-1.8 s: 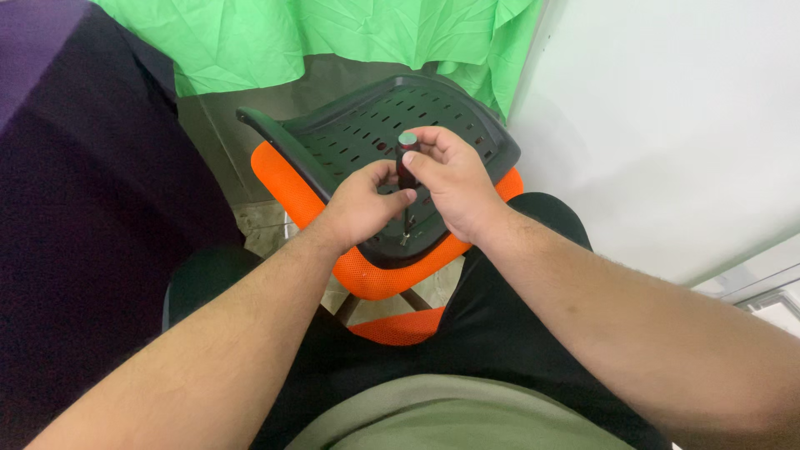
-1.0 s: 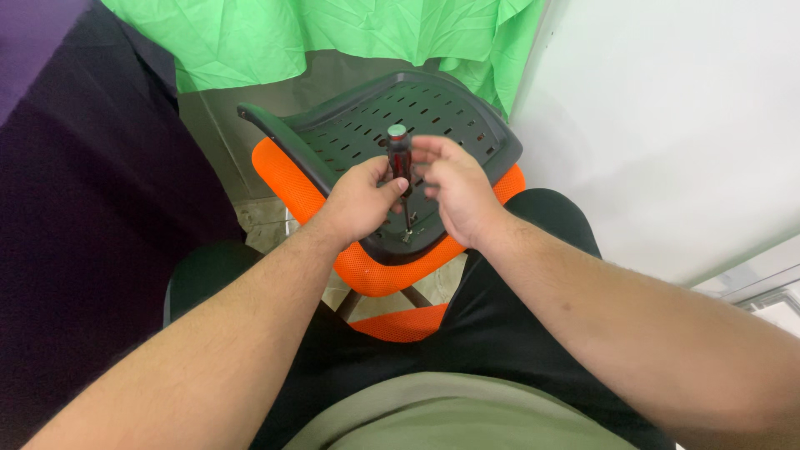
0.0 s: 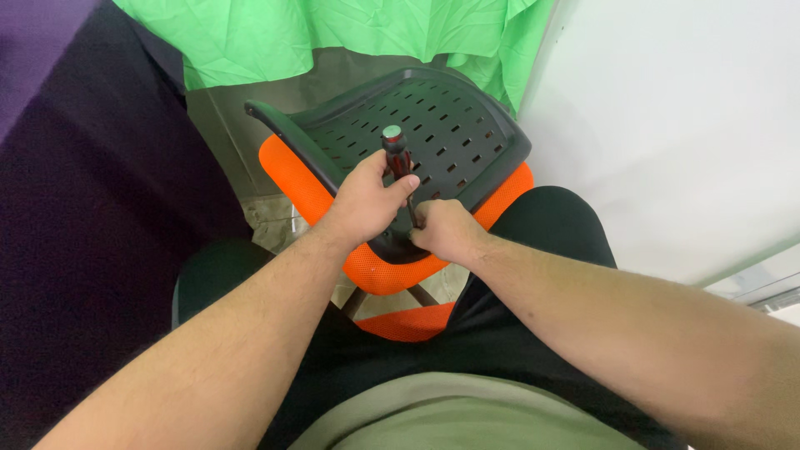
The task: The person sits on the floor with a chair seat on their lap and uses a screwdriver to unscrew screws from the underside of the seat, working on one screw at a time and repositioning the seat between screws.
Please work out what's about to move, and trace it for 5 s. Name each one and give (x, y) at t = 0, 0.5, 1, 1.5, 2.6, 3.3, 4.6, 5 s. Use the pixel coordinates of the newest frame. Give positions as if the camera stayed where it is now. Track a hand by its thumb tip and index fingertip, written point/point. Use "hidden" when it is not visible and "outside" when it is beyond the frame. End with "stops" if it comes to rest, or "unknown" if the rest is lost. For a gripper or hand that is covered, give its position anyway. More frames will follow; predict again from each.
screwdriver with dark red handle and green cap: (401, 170) (407, 166) (417, 171) (418, 171) (423, 181) (419, 171) stops
left hand: (414, 182)/(409, 172) (417, 180)/(407, 178) (424, 184)/(412, 161) (421, 179)/(426, 168) (435, 193)/(428, 170) (424, 185)/(423, 175) (422, 187)/(419, 170) (423, 188)/(418, 179)
right hand: (414, 235)/(421, 231) (418, 222)/(420, 217) (413, 136)/(409, 125) (429, 134)/(413, 128) (413, 146)/(425, 133) (426, 134)/(414, 127) (429, 136)/(416, 130) (419, 142)/(416, 129)

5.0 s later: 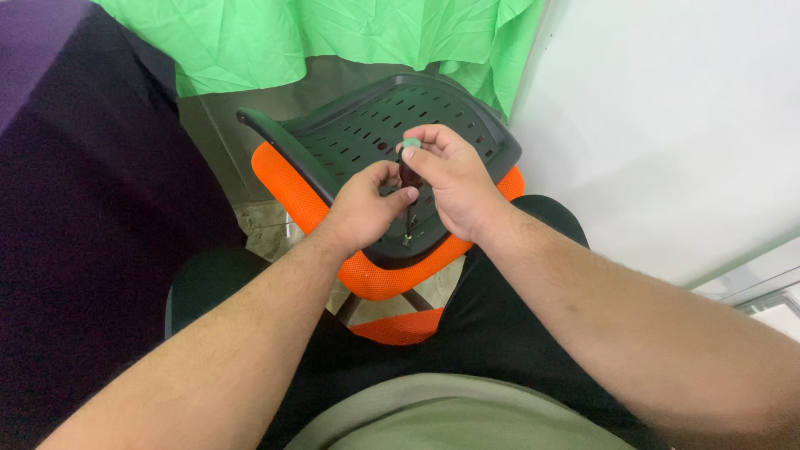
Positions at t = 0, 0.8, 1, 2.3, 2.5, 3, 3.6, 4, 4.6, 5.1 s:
right hand: (408, 149)/(406, 136) (414, 150)/(406, 140) (420, 153)/(403, 141) (410, 149)/(404, 138) (422, 157)/(402, 141) (410, 152)/(406, 140) (412, 150)/(406, 139) (414, 153)/(405, 139) (419, 148)/(406, 138) (407, 151)/(406, 138)

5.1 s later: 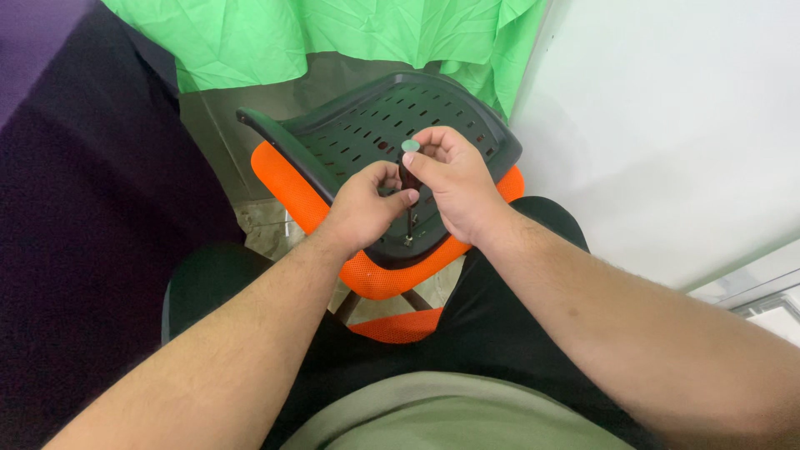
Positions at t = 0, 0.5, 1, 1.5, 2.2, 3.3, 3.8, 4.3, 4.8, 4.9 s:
right hand: (409, 150)/(408, 137) (417, 151)/(401, 143) (422, 154)/(406, 141) (409, 153)/(409, 140) (409, 167)/(401, 139) (409, 152)/(408, 143) (428, 157)/(409, 146) (412, 157)/(411, 145) (426, 162)/(407, 144) (414, 156)/(409, 143)

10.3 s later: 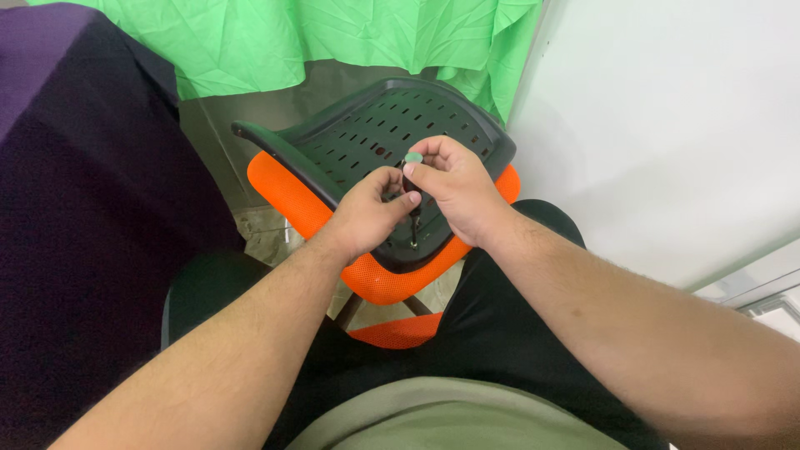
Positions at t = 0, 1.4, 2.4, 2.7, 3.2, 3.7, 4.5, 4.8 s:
left hand: (419, 196)/(414, 187) (416, 199)/(416, 190) (418, 207)/(401, 200) (422, 205)/(406, 194) (415, 201)/(396, 198) stops

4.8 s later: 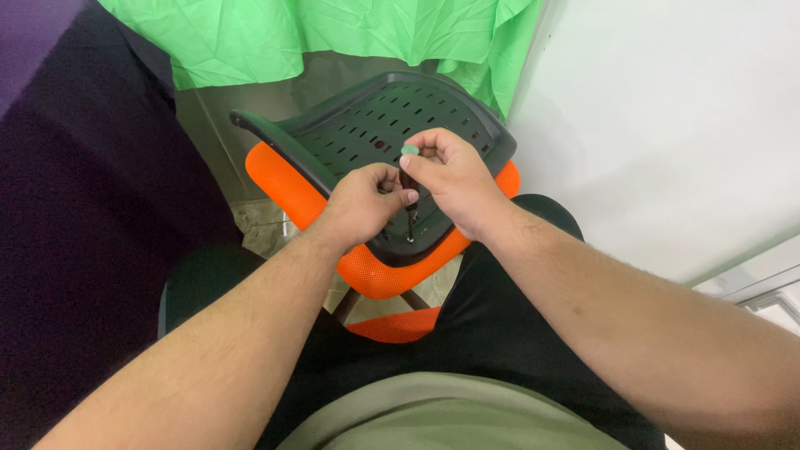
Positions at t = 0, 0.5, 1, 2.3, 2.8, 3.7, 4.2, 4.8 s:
left hand: (414, 199)/(399, 197) (415, 193)/(410, 185) (414, 203)/(401, 193) (414, 199)/(408, 191) (414, 204)/(401, 187) (415, 207)/(404, 192) stops

